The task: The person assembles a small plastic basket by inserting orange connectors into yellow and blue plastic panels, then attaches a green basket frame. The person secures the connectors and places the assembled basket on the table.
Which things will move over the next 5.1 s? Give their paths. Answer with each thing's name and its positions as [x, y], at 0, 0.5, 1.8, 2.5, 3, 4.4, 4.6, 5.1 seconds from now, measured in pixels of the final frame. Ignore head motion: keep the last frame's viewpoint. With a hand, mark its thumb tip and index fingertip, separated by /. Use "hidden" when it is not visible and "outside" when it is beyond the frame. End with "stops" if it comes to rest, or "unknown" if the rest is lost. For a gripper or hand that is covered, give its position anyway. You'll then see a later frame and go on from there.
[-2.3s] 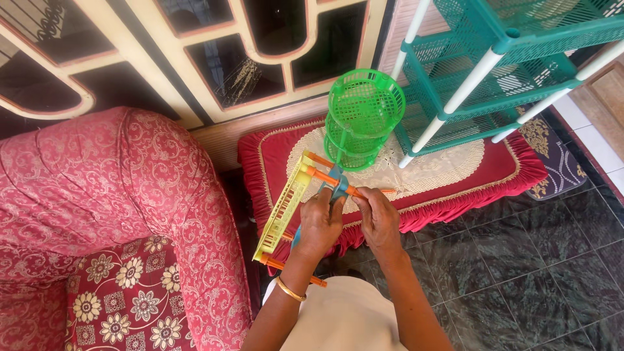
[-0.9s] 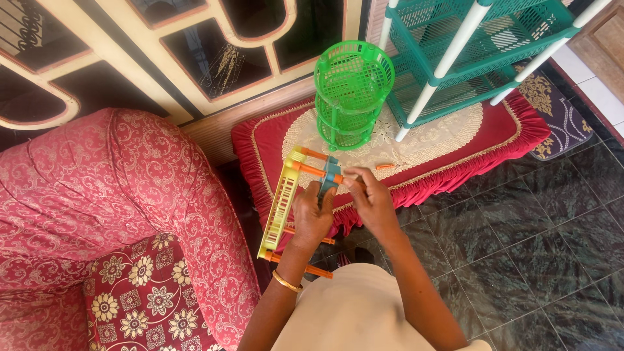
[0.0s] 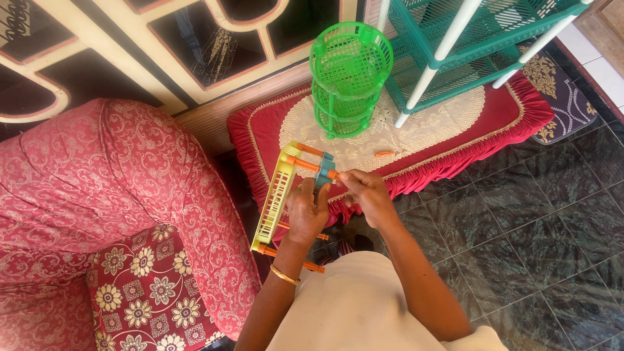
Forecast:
small yellow and blue basket rack with orange posts: [294, 203] [299, 206] [313, 187] [314, 190] [326, 196] [317, 185] [310, 187] [300, 187]
left hand: [328, 183]/[318, 190] [330, 184]/[320, 190] [332, 199]/[321, 199] [328, 173]/[329, 171] [339, 188]/[340, 191] [342, 183]/[343, 182] [339, 182]/[336, 180] [335, 187]/[327, 182]
right hand: [345, 175]/[337, 181] [343, 180]/[342, 168] [339, 194]/[339, 189] [340, 216]/[338, 206] [352, 182]/[348, 173] [356, 174]/[354, 162] [351, 175]/[349, 162] [344, 180]/[343, 175]

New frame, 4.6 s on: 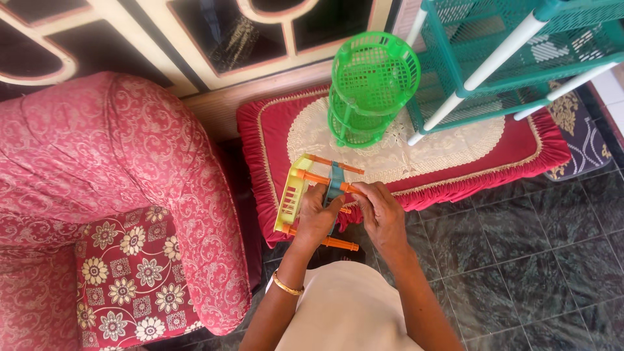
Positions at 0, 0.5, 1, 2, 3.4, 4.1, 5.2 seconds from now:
small yellow and blue basket rack with orange posts: [312, 199] [294, 211] [297, 215] [305, 220] [304, 212] [291, 195] [358, 226]
left hand: [342, 197]/[339, 194] [337, 203]/[330, 196] [333, 200]/[328, 198] [336, 203]/[333, 201] [333, 199]/[327, 198] [337, 210]/[337, 199] [304, 209]/[285, 201]
right hand: [355, 194]/[356, 181] [348, 199]/[347, 193] [345, 202]/[349, 191] [348, 202]/[352, 189] [348, 200]/[346, 188] [342, 202]/[345, 186] [379, 200]/[376, 201]

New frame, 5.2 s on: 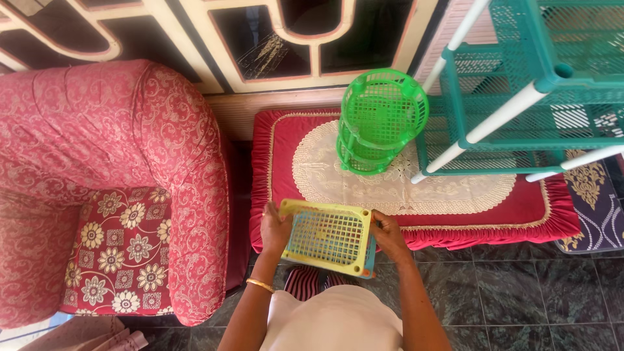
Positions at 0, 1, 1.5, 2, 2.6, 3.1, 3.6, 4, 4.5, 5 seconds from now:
small yellow and blue basket rack with orange posts: [329, 239] [295, 167] [296, 145] [298, 144] [291, 132] stops
green round three-tier basket rack: [379, 121] [379, 121] [379, 121] [379, 121] [379, 121] [378, 110] [378, 110] [373, 129] [356, 152] [347, 147]
left hand: [291, 214]/[275, 202] [269, 181]/[270, 186] [270, 168]/[274, 166] [272, 169]/[274, 166] [331, 158]/[328, 158] [343, 140]/[351, 145] [359, 161]/[352, 139] [348, 157]/[346, 161] [329, 149]/[331, 151] [317, 155]/[311, 147]
right hand: [363, 222]/[361, 223] [331, 182]/[337, 172] [331, 164]/[333, 153] [329, 167]/[327, 157] [370, 188]/[371, 185] [393, 154]/[382, 157] [395, 149]/[381, 149] [401, 140]/[382, 143] [386, 168]/[388, 165] [376, 162]/[373, 161]

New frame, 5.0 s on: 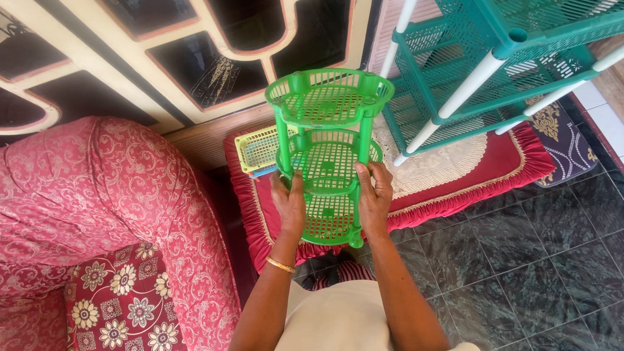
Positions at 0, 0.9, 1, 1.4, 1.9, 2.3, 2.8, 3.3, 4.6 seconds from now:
green round three-tier basket rack: [328, 161] [321, 177] [321, 180] [320, 168] [323, 185] [322, 187] [320, 191] [317, 179] [346, 173]
left hand: [297, 172]/[288, 165] [278, 182]/[282, 181] [277, 181]/[283, 180] [300, 181]/[291, 179] [299, 184]/[285, 202] [290, 191]/[283, 201] [286, 195]/[277, 206] [284, 194]/[259, 182] [310, 179]/[298, 177]
right hand: [359, 165]/[355, 164] [373, 143]/[367, 137] [371, 144]/[363, 140] [363, 149]/[360, 142] [357, 140]/[355, 137] [343, 153]/[354, 162] [347, 163]/[358, 180] [343, 159]/[341, 162] [318, 183]/[328, 181]

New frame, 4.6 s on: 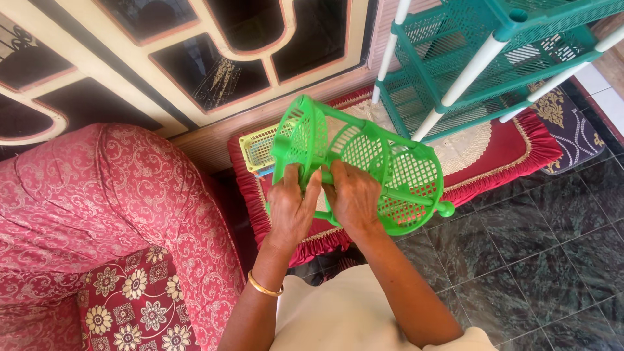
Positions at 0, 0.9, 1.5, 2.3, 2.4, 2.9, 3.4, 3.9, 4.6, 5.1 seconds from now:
green round three-tier basket rack: [353, 164] [332, 171] [334, 164] [330, 176] [329, 175] [317, 170] [317, 171] [302, 175] [290, 186] [278, 177]
left hand: [316, 174]/[305, 172] [277, 171]/[278, 172] [293, 177]/[278, 174] [330, 200]/[307, 180] [329, 198]/[308, 181] [326, 190]/[321, 177] [319, 198]/[320, 183] [306, 194]/[305, 181] [293, 190]/[290, 187] [283, 179]/[274, 187]
right hand: [324, 178]/[334, 175] [337, 187]/[352, 153] [341, 195]/[358, 160] [342, 195]/[346, 160] [340, 197]/[346, 162] [332, 196]/[342, 170] [335, 198]/[336, 193] [318, 192]/[322, 176] [366, 185]/[366, 178] [359, 187]/[369, 163]

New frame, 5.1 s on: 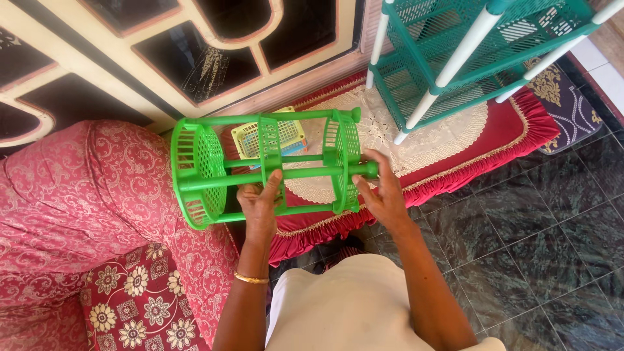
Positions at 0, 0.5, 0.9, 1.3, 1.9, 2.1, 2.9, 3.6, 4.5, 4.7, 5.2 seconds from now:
green round three-tier basket rack: [270, 168] [275, 159] [277, 168] [272, 168] [285, 169] [287, 170] [282, 173] [269, 185] [289, 173] [290, 173] [296, 180]
left hand: [276, 169]/[267, 178] [268, 169]/[267, 175] [270, 171]/[267, 181] [277, 171]/[271, 172] [284, 169]/[282, 173] [289, 168]/[290, 179] [331, 179]/[326, 168] [328, 177]/[326, 171] [297, 186]/[291, 186] [298, 188]/[293, 181] [304, 192]/[302, 186]
right hand: [355, 176]/[364, 151] [365, 171]/[376, 160] [342, 191]/[371, 154] [344, 179]/[355, 156] [349, 192]/[407, 149] [352, 183]/[378, 150] [345, 190]/[367, 153] [343, 192]/[361, 160] [358, 185]/[383, 148] [356, 184]/[406, 146] [338, 185]/[328, 170]

